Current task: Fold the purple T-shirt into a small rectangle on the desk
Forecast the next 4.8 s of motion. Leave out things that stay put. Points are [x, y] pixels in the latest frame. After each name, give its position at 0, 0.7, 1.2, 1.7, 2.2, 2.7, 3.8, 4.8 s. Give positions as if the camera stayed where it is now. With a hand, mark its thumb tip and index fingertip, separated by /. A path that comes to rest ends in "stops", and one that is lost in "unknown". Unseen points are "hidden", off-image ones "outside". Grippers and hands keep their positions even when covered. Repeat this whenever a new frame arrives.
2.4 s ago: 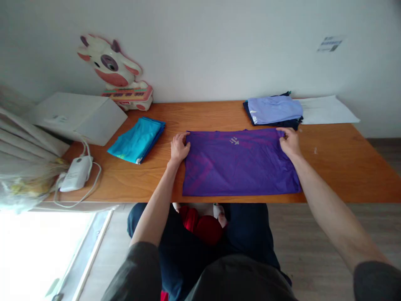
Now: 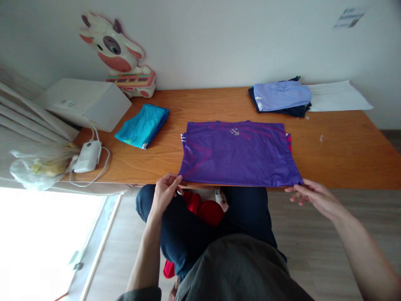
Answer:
purple T-shirt: [239, 154] [238, 153] [236, 154] [235, 156] [233, 155] [233, 147] [231, 147] [229, 147]
left hand: [183, 176]/[181, 180] [181, 180]/[180, 171] [176, 182]/[177, 179] [175, 184]/[177, 182] [172, 159]/[173, 158] [182, 137]/[182, 136] [187, 146]/[187, 137] [185, 144]/[186, 134]
right hand: [294, 188]/[292, 187] [305, 182]/[307, 178] [308, 182]/[307, 179] [315, 184]/[314, 188] [313, 157]/[312, 165] [279, 139]/[281, 127] [280, 144]/[276, 131] [278, 144]/[275, 132]

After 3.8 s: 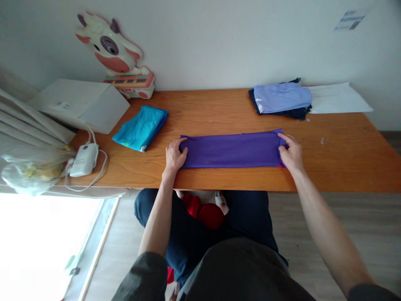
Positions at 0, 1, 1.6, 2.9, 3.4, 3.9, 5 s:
purple T-shirt: [231, 150] [229, 150] [226, 152] [212, 157] stops
left hand: [186, 148]/[187, 139] [185, 147]/[185, 137] [200, 146]/[202, 136] [197, 153]/[192, 140] [188, 153]/[182, 140] [185, 154]/[179, 141] [182, 157]/[176, 145]
right hand: [280, 146]/[276, 134] [279, 146]/[276, 135] [249, 147]/[245, 135] [240, 148]/[244, 134] unknown

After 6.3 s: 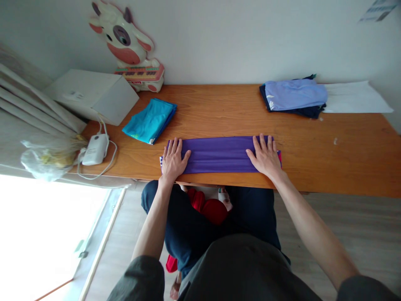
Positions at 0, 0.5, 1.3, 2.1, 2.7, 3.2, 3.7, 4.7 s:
purple T-shirt: [220, 155] [220, 155] [220, 155] [220, 155] [220, 160] [220, 160] [217, 166] [235, 164]
left hand: [189, 151]/[181, 139] [189, 152]/[180, 139] [189, 152]/[180, 139] [190, 153]/[179, 140] [156, 165]/[149, 159] [171, 168]/[163, 165] [169, 179]/[161, 175] [263, 217]/[252, 222]
right hand: [248, 151]/[255, 136] [248, 151]/[255, 136] [248, 151]/[255, 136] [247, 151]/[254, 136] [247, 156]/[253, 139] [247, 155]/[253, 139] [235, 157]/[229, 144] [256, 150]/[234, 153]

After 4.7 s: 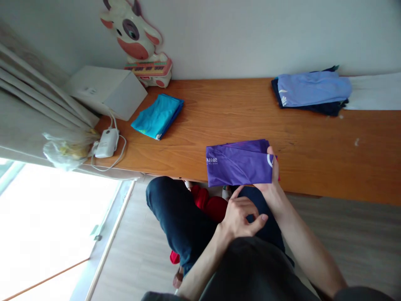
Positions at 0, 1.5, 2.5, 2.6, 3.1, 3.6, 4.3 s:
left hand: [268, 219]/[256, 223] [245, 196]/[237, 208] [220, 183]/[224, 204] [221, 183]/[225, 204] [228, 181]/[224, 203] [246, 159]/[240, 146] unknown
right hand: [264, 149]/[240, 151] [269, 163]/[270, 144] [271, 165]/[274, 143] [270, 166]/[274, 143] [270, 166]/[275, 144] [268, 156]/[270, 135] [252, 154]/[253, 137]

